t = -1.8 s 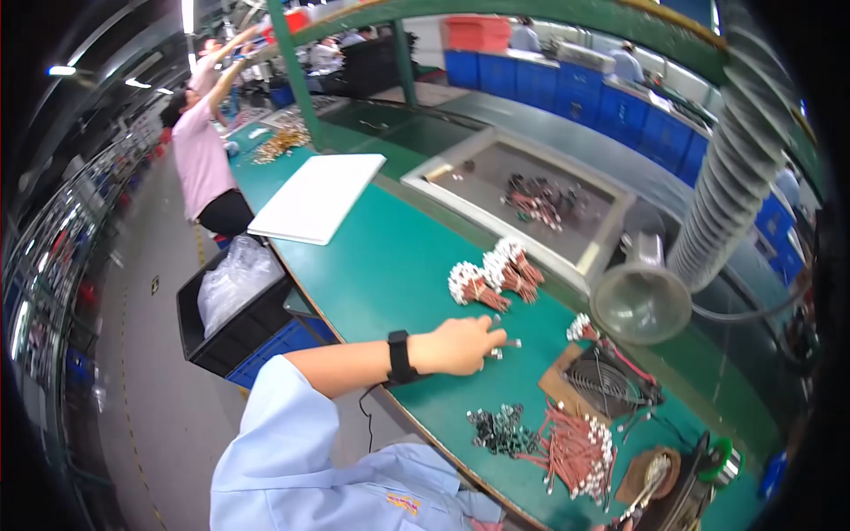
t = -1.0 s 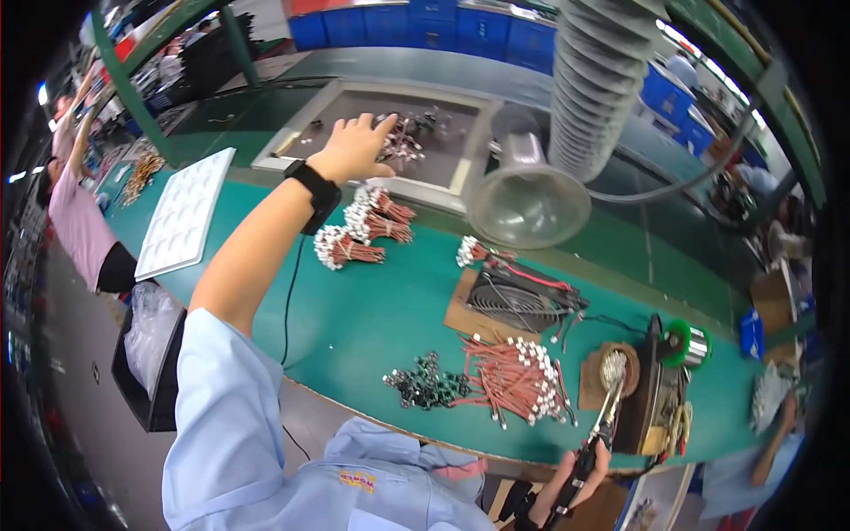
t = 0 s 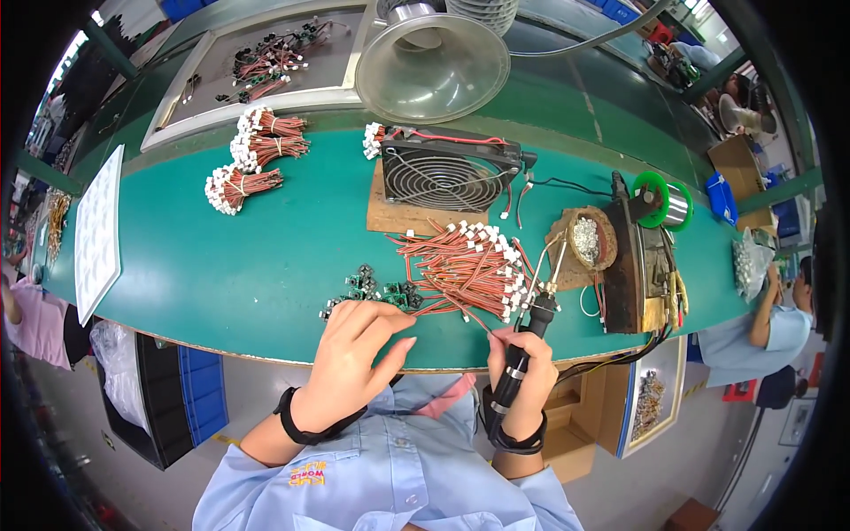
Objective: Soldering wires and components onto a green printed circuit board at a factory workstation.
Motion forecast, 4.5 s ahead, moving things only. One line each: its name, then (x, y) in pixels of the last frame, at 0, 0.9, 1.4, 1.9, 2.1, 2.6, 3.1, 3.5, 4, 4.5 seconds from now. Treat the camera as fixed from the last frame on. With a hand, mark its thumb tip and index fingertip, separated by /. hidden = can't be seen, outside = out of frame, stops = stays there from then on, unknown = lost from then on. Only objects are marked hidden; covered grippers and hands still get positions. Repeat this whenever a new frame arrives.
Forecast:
black soldering iron: (534, 325) (534, 310) (540, 321) (525, 358) (518, 372) (547, 366) (545, 350) (527, 343) (497, 339) (509, 331)
red wire with white connector: (483, 327) hidden hidden hidden hidden hidden hidden (489, 369) (461, 366) (466, 362)
small green circuit board: hidden hidden hidden hidden hidden hidden hidden hidden (400, 321) (411, 339)
left hand: (406, 346)/(410, 322) (473, 370)/(470, 346) (475, 364)/(464, 356) (466, 391)/(459, 379) (442, 394)/(447, 382) (387, 327)/(386, 309) (402, 304)/(413, 277) (368, 312)/(389, 304) (390, 340)/(400, 330) (412, 341)/(418, 311)
right hand: (493, 338)/(514, 335) (493, 353)/(518, 340) (495, 354)/(516, 340) (450, 347)/(462, 328) (475, 387)/(506, 371) (503, 392)/(530, 387) (495, 378)/(526, 373) (474, 374)/(509, 364) (449, 368)/(480, 361) (458, 364)/(494, 355)

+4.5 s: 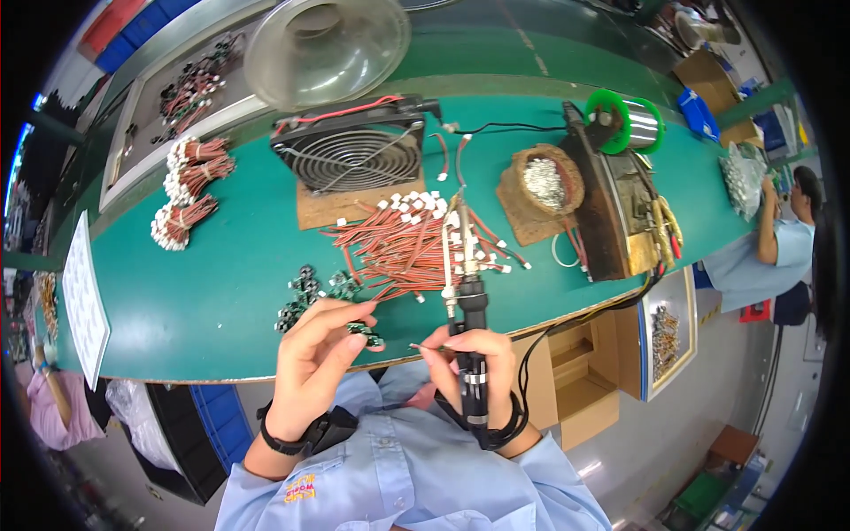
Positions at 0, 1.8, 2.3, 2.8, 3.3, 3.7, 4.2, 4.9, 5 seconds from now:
black soldering iron: (471, 305) (426, 311) (425, 300) (426, 301) (483, 271) (633, 215) (682, 221) (625, 150) (621, 150)
red wire with white connector: (428, 348) (382, 371) (382, 370) (376, 350) (369, 299) (369, 299) hidden hidden hidden
small green circuit board: (364, 333) (369, 364) (366, 365) (360, 351) hidden hidden hidden hidden hidden
black strap-on camera with cable: hidden hidden hidden hidden hidden hidden (573, 373) (520, 290) (513, 291)
left hand: (365, 336)/(367, 303) (355, 367)/(378, 339) (352, 369)/(371, 344) (354, 349)/(360, 323) (296, 294)/(294, 269) (333, 328)/(341, 291) (453, 336)/(464, 314) (433, 348)/(445, 327) (433, 346)/(446, 324)
right hand: (425, 350)/(456, 335) (385, 380)/(402, 357) (382, 376)/(404, 350) (387, 356)/(401, 337) (447, 301)/(455, 293) (594, 254)/(604, 235) (701, 261)/(679, 223) (653, 177)/(616, 151) (646, 177)/(610, 153)

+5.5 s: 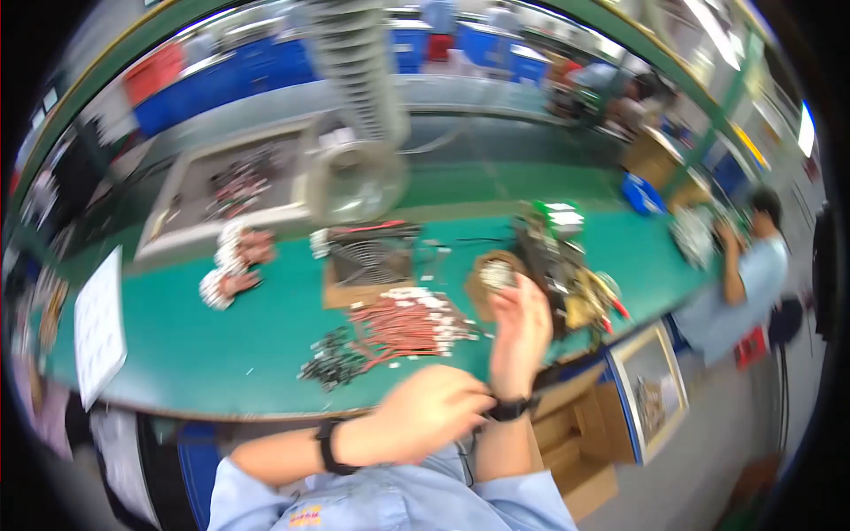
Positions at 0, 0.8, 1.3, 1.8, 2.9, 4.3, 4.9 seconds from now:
black strap-on camera with cable: (463, 394) (407, 465) (421, 427) (269, 296) (292, 279) stops
left hand: (474, 423)/(486, 403) (391, 475)/(385, 460) (391, 451)/(402, 440) (208, 285)/(224, 281) (271, 302)/(270, 290) (478, 294)/(475, 278) (485, 305)/(480, 277)
right hand: (528, 290)/(519, 281) (387, 458)/(366, 409) (482, 470)/(480, 462) (589, 499)/(581, 491) (470, 365)/(464, 350) (493, 272)/(498, 267) (507, 274)/(507, 262)

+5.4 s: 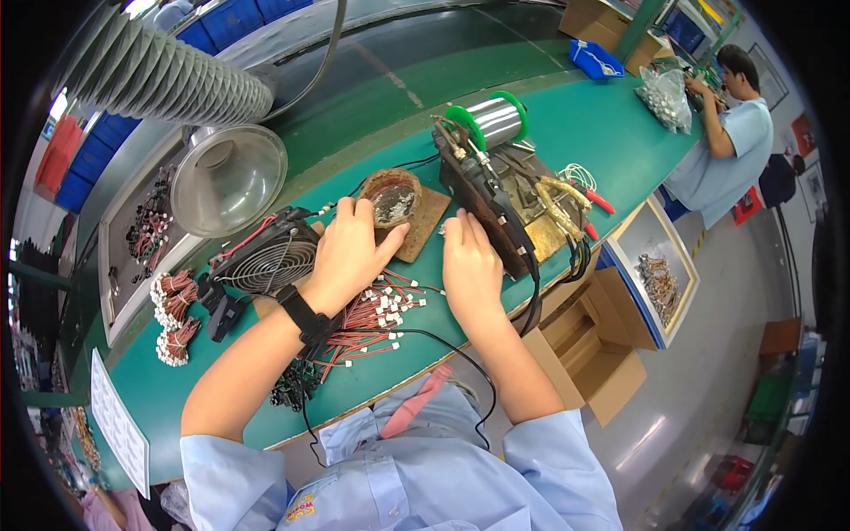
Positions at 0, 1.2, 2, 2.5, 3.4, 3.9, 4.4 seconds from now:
brown cup on cardboard base: (396, 207) (416, 204) (385, 178) (395, 187) (424, 205) (412, 194) (421, 200)
left hand: (400, 230)/(366, 211) (408, 235)/(383, 213) (385, 203)/(355, 195) (393, 214)/(363, 199) (420, 235)/(398, 183) (412, 218)/(375, 165) (414, 235)/(387, 172)
right hand: (453, 239)/(451, 217) (460, 272)/(458, 253) (428, 217)/(431, 194) (438, 223)/(439, 199) (460, 259)/(465, 228) (445, 258)/(452, 226) (451, 262)/(457, 240)

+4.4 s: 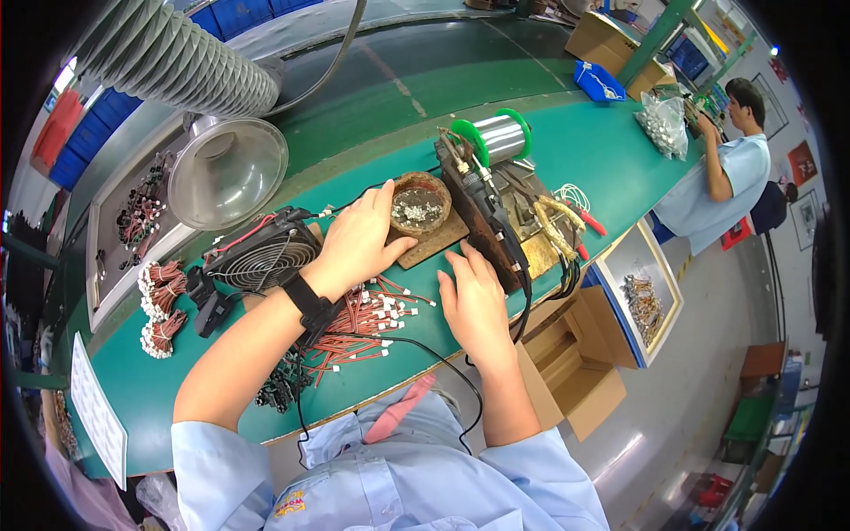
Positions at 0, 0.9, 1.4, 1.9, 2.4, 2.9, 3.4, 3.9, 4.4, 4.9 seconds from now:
left hand: (410, 245)/(389, 180) (399, 264)/(382, 206) (258, 439)/(240, 405) (193, 396)/(187, 382) (201, 376)/(196, 363) (153, 372)/(168, 365) (133, 368)/(136, 373) (140, 350)/(144, 356) (161, 397)/(158, 374) (203, 384)/(210, 373)

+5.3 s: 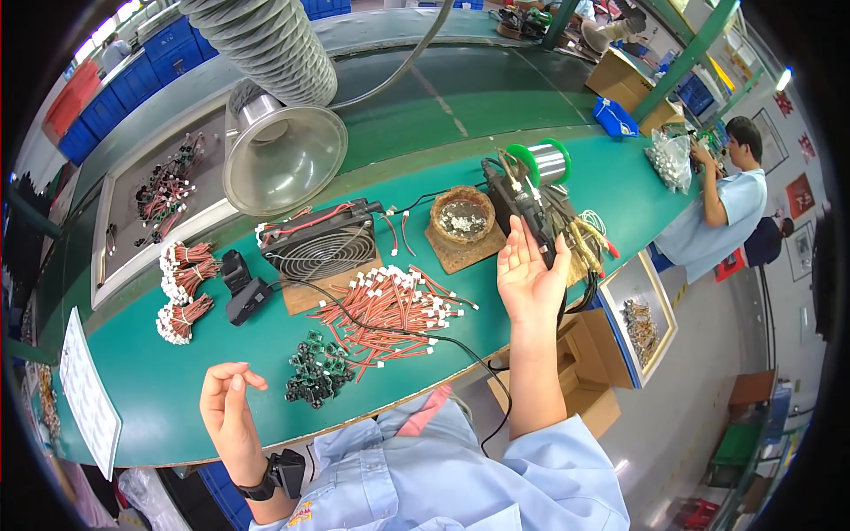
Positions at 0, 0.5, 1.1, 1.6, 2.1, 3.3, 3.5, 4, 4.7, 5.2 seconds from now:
red wire with white connector: (404, 234) (404, 234) (404, 234) (404, 234) (404, 234) (429, 290) (370, 388) hidden hidden hidden
left hand: (235, 377)/(244, 367) (243, 374)/(252, 366) (452, 256)/(457, 226) (448, 241)/(448, 230) (461, 282)/(469, 257) (304, 406)/(300, 383) (351, 396)/(341, 371) (362, 400)/(358, 392) (315, 401)/(315, 394) (298, 414)/(304, 407)
right hand: (563, 234)/(520, 218) (552, 253)/(519, 236) (494, 266)/(484, 247) (501, 277)/(490, 253) (514, 288)/(508, 260) (433, 275)/(435, 277) (395, 399)/(396, 396) (421, 393)/(429, 393) (377, 375)/(367, 371) (360, 404)/(352, 401)

